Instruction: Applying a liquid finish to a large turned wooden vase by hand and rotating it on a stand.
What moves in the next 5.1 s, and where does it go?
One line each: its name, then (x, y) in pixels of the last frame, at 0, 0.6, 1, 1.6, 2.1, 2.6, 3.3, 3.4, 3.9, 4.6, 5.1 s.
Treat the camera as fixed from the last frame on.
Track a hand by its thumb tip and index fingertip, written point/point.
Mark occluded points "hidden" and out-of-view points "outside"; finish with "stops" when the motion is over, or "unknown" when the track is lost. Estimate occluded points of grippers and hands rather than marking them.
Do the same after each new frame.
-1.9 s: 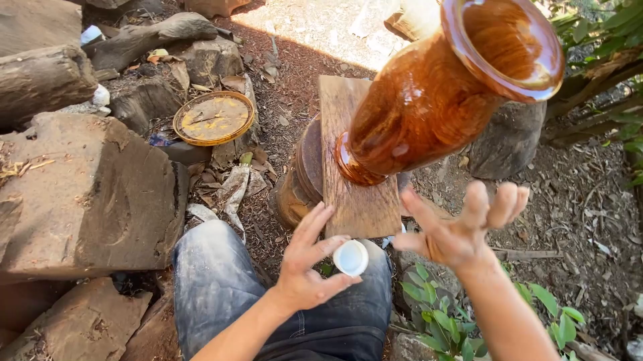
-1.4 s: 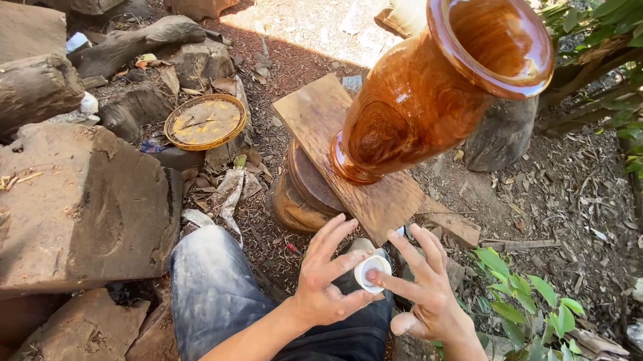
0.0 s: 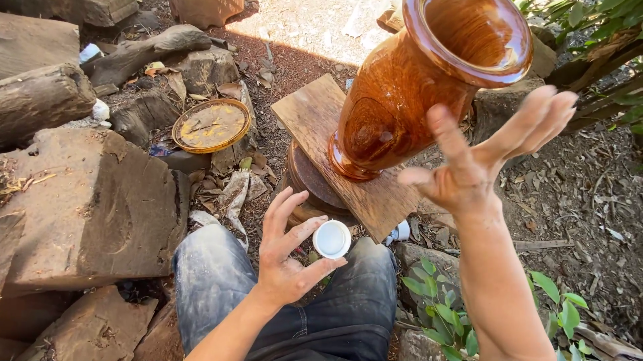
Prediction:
small white plastic cap: (332, 240) (329, 241) (330, 241) (328, 241) (329, 242) (336, 241) (328, 242) (323, 240) (358, 257) (387, 257) (370, 252)
left hand: (342, 258)/(327, 223) (339, 258)/(324, 223) (341, 259)/(324, 224) (340, 259)/(323, 224) (337, 255)/(321, 224) (344, 259)/(330, 224) (337, 259)/(322, 226) (333, 255)/(318, 224) (366, 277)/(357, 240) (394, 275)/(384, 237) (378, 269)/(365, 234)
right hand: (397, 184)/(428, 103) (384, 194)/(424, 124) (377, 180)/(420, 108) (350, 216)/(369, 168) (347, 295)/(328, 237) (420, 244)/(504, 169) (379, 192)/(420, 134) (372, 210)/(402, 158) (375, 211)/(387, 168) (413, 304)/(388, 258) (388, 311)/(371, 253)

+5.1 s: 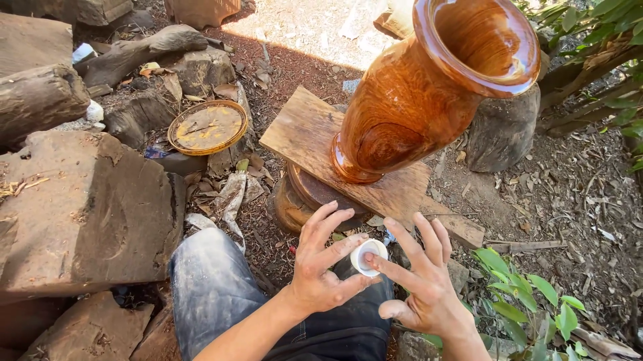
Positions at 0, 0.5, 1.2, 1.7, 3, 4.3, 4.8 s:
small white plastic cap: (369, 257) (354, 250) (339, 248) (331, 242) (286, 161) (346, 258) (371, 256)
left hand: (377, 274)/(364, 239) (365, 272)/(347, 229) (351, 268)/(332, 232) (343, 258)/(326, 224) (296, 180)/(277, 145) (351, 275)/(340, 237) (376, 276)/(363, 237)
right hand: (387, 316)/(370, 257) (417, 198)/(460, 127) (374, 192)/(397, 139) (368, 214)/(387, 177) (400, 225)/(443, 203) (355, 318)/(339, 257) (386, 319)/(363, 252)

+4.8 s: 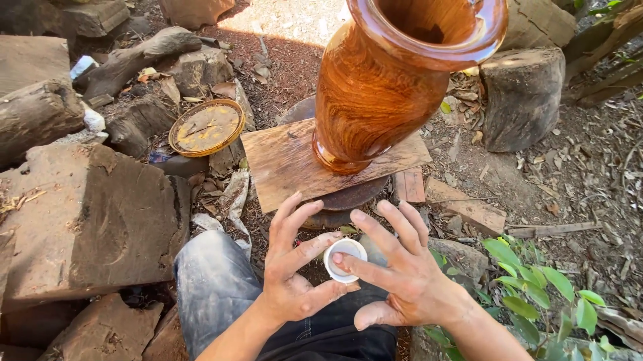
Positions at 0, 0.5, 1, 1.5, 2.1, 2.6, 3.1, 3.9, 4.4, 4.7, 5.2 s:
flat wooden board: (332, 163) (332, 163) (332, 163) (332, 163) (326, 157) (326, 153) (326, 148) (321, 152) stops
small white plastic cap: (346, 260) (341, 249) (339, 244) (316, 243) (313, 234) (312, 228) (298, 216) (300, 226) (307, 237) (307, 239) (280, 213)
left hand: (352, 281)/(336, 240) (349, 264)/(332, 229) (349, 267)/(329, 222) (328, 264)/(308, 223) (326, 251)/(304, 219) (325, 244)/(305, 212) (311, 232)/(291, 199) (306, 240)/(291, 203) (315, 256)/(301, 215) (318, 260)/(300, 217) (293, 231)/(273, 198)
right hand: (360, 327)/(337, 256) (366, 317)/(341, 249) (370, 301)/(358, 232) (356, 199)/(366, 132) (364, 184)/(382, 100) (349, 193)/(357, 138) (332, 198)/(339, 129) (306, 292)/(296, 231) (332, 298)/(318, 231) (369, 179)/(389, 94) (349, 182)/(359, 103)

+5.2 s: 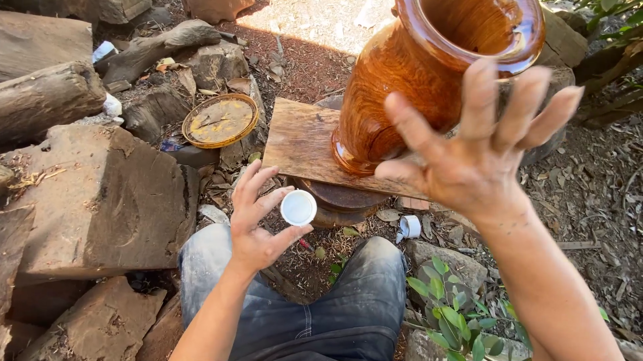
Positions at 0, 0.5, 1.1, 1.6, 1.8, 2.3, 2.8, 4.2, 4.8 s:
small white plastic cap: (298, 208) (303, 206) (332, 249) (346, 246) (346, 243) (307, 223) (312, 220) (329, 249) (308, 224)
left hand: (310, 226)/(293, 193) (312, 222)/(295, 189) (340, 265)/(324, 230) (353, 263)/(338, 225) (355, 263)/(338, 221) (320, 240)/(297, 209) (323, 238)/(302, 205) (341, 266)/(322, 229) (322, 241)/(300, 210)
right hand: (371, 181)/(389, 106) (376, 199)/(405, 148) (353, 303)/(330, 246) (366, 313)/(344, 246) (386, 294)/(381, 220) (408, 171)/(483, 90) (419, 167)/(521, 79) (412, 248)/(435, 161) (427, 160)/(493, 42)

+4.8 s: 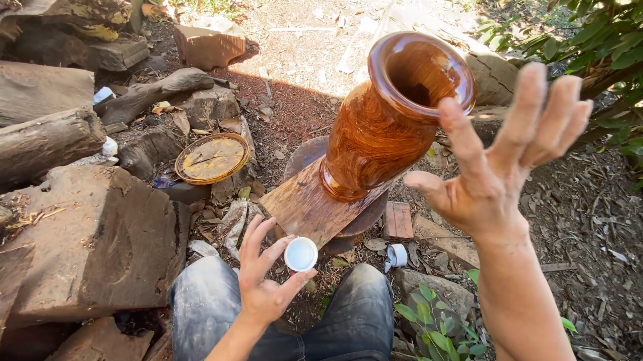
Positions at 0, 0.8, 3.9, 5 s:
glossy turned wooden vase: (390, 120) (387, 116) (350, 165) (395, 121)
flat wooden board: (330, 196) (329, 198) (308, 220) (324, 195)
small white plastic cap: (300, 255) (351, 301) (291, 254) (293, 230)
left hand: (314, 271)/(293, 242) (362, 320)/(345, 282) (300, 268)/(284, 236) (303, 244)/(285, 216)

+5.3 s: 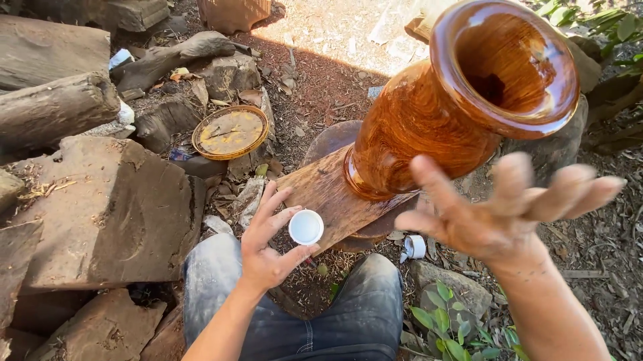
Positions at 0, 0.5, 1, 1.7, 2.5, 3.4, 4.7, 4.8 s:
flat wooden board: (347, 195) (347, 195) (347, 195) (355, 191) (352, 196) (359, 200) stops
small white plastic cap: (305, 228) (321, 247) (333, 267) (315, 249) (358, 302) (347, 294) (337, 268) (339, 269)
left hand: (314, 245)/(299, 210) (329, 267)/(316, 225) (338, 284)/(328, 245) (322, 269)/(310, 230) (367, 324)/(351, 279) (352, 305)/(339, 271) (347, 287)/(333, 250) (349, 289)/(334, 252)
right hand: (382, 225)/(409, 162) (339, 319)/(330, 255) (349, 331)/(336, 264) (390, 230)/(424, 182) (382, 229)/(410, 180) (367, 359)/(347, 289) (398, 218)/(443, 159) (399, 207)/(444, 138)

